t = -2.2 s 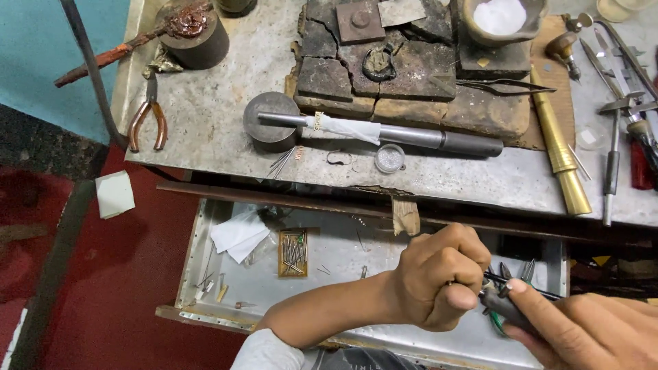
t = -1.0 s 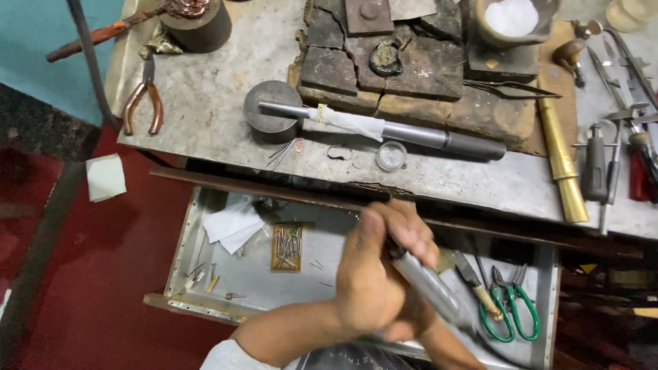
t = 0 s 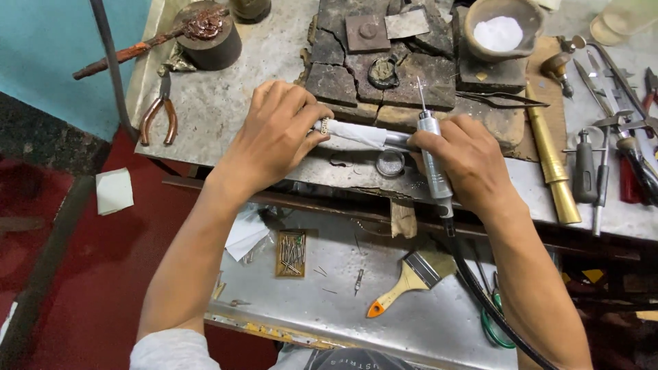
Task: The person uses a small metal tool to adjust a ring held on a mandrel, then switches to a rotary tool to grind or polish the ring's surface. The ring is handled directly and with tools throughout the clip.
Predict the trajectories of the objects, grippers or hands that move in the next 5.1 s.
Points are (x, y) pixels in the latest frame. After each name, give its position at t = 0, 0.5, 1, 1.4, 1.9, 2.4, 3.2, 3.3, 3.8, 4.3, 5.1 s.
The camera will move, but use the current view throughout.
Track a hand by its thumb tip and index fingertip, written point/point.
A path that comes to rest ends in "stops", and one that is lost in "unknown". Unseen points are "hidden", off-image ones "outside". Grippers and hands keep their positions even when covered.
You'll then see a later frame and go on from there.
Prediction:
silver rotary tool handpiece: (434, 159) (437, 160) (438, 162) (465, 176) (537, 227) (566, 310) (498, 311) (498, 314) (467, 292) (469, 296) (445, 275)
gold lettered ring: (325, 125) (252, 105) (178, 109) (240, 160) (334, 218) (373, 237) (375, 222) (377, 222) (382, 216) (387, 211) (384, 209)
rolled white tissue: (357, 135) (287, 111) (214, 102) (290, 157) (491, 165) (555, 140) hidden hidden hidden hidden hidden
tapered steel ring mandrel: (396, 140) (378, 131) (385, 137) stops
left hand: (326, 132)/(324, 114) (254, 114)/(254, 85) (186, 123)/(183, 95) (251, 162)/(248, 138) (340, 228)/(350, 207) (369, 246)/(377, 224) (369, 231)/(376, 213) (377, 237)/(378, 210) (388, 230)/(381, 208) (391, 227)/(381, 214) (388, 224)/(376, 211)
right hand: (419, 149)/(420, 139) (416, 151)/(420, 136) (412, 154)/(418, 138) (410, 176)/(441, 151) (521, 204)/(519, 194) (570, 303)/(562, 279) (501, 299)/(476, 283) (491, 300)/(477, 283) (491, 292)/(461, 275) (447, 295)/(452, 267) (426, 261)/(442, 253)

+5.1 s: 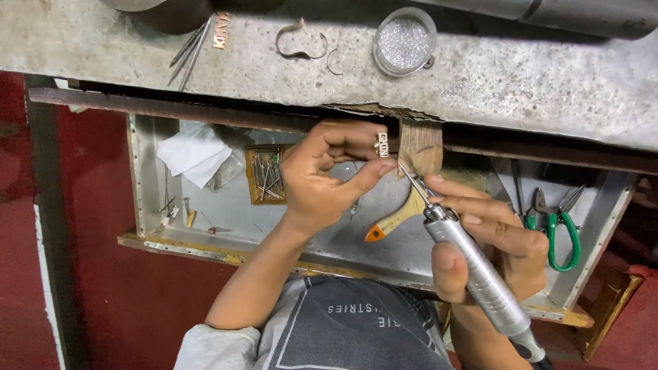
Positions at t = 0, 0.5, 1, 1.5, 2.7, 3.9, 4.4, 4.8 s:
silver rotary tool handpiece: (478, 272) (473, 261) (471, 258) stops
left hand: (391, 159)/(371, 140) (397, 163)/(383, 124) (396, 167)/(383, 127) (396, 169)/(381, 129) (398, 168)/(379, 129) (396, 171)/(379, 137) stops
right hand: (447, 246)/(479, 227) (441, 235)/(472, 217) (439, 235)/(465, 214) (444, 228)/(469, 215) (444, 225)/(471, 212) stops

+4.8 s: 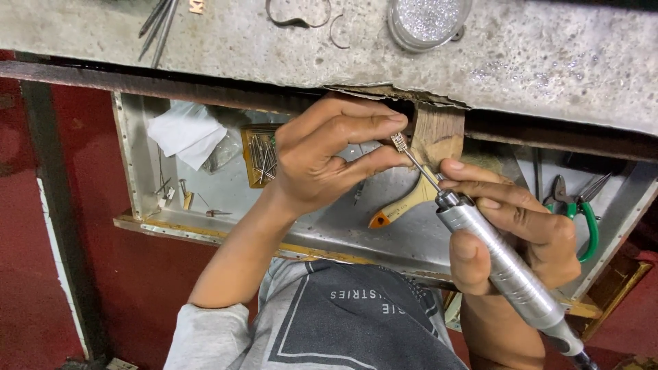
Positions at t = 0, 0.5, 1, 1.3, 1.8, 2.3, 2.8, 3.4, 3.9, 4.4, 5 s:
silver rotary tool handpiece: (500, 265) (499, 264) (500, 263) (499, 262) (501, 263) (501, 262) (503, 263) (501, 267) (500, 271) (495, 277) (504, 279)
right hand: (467, 227)/(496, 213) (468, 228)/(494, 212) (467, 227)/(486, 205) (463, 227)/(468, 203) (465, 228)/(482, 205) (462, 228)/(494, 208) (460, 228)/(495, 207) (453, 233)/(481, 202) (450, 233)/(484, 212) (441, 237)/(465, 207) (441, 231)/(478, 215)

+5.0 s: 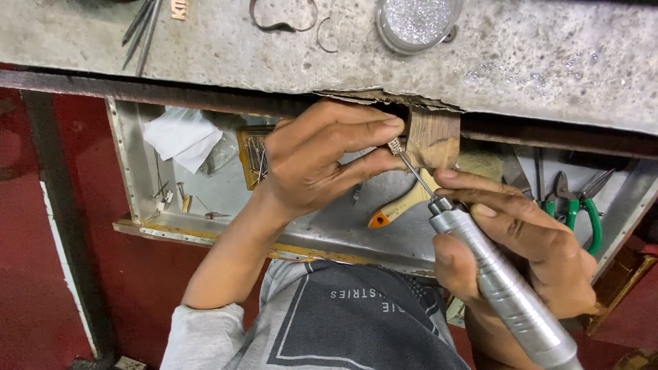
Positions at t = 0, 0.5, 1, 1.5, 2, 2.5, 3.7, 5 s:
silver rotary tool handpiece: (502, 286) (492, 289) (491, 290) (490, 293) (506, 290) (494, 295) (493, 299) (522, 294)
left hand: (403, 163)/(390, 127) (403, 161)/(391, 125) (406, 162)/(392, 125) (403, 161)/(392, 123) (404, 162)/(393, 125) (404, 162)/(393, 124) (405, 163)/(393, 125) (406, 162)/(389, 113)
right hand: (437, 236)/(475, 219) (427, 245)/(461, 215) (430, 245)/(472, 219) (426, 247)/(476, 220) (436, 242)/(484, 222) (429, 244)/(479, 226) (423, 247)/(476, 229) (481, 251)/(493, 225)

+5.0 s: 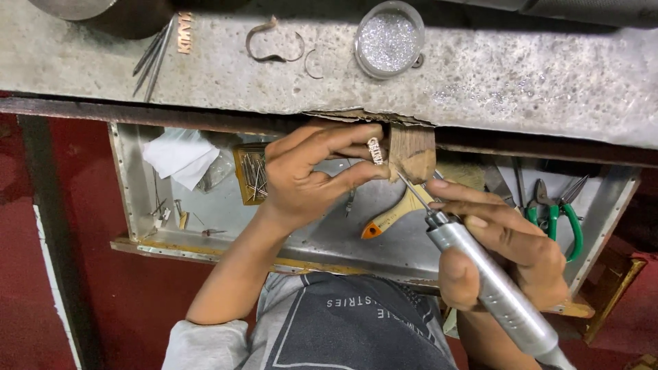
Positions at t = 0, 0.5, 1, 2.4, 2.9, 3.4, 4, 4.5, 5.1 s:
silver rotary tool handpiece: (492, 286) (478, 274) (486, 280) (481, 277) (479, 284) (477, 287) (479, 290) stops
left hand: (387, 172)/(369, 128) (389, 173)/(369, 131) (392, 173)/(372, 138) (390, 175)/(370, 144) stops
right hand: (454, 248)/(466, 225) (442, 238)/(457, 216) (448, 241)/(508, 213) (442, 243)/(469, 224) (436, 247)/(464, 225) (432, 247)/(463, 230) (433, 246)/(462, 222) (433, 247)/(460, 225) (433, 245)/(460, 227)

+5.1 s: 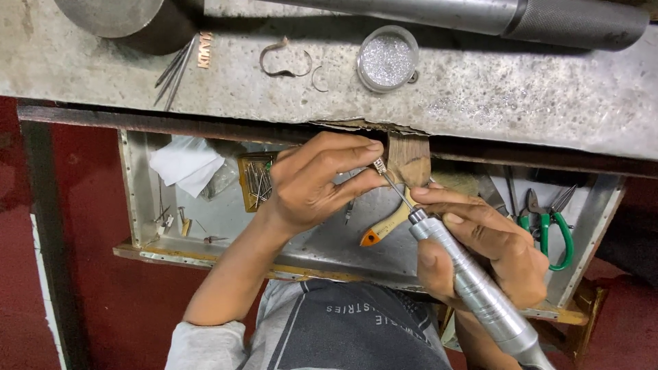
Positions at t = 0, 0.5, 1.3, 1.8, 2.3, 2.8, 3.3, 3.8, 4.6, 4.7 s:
silver rotary tool handpiece: (473, 285) (481, 292) (488, 277) (483, 274) stops
right hand: (429, 241)/(453, 225) (447, 268)/(465, 242) (454, 242)/(483, 219) (447, 244)/(463, 220) stops

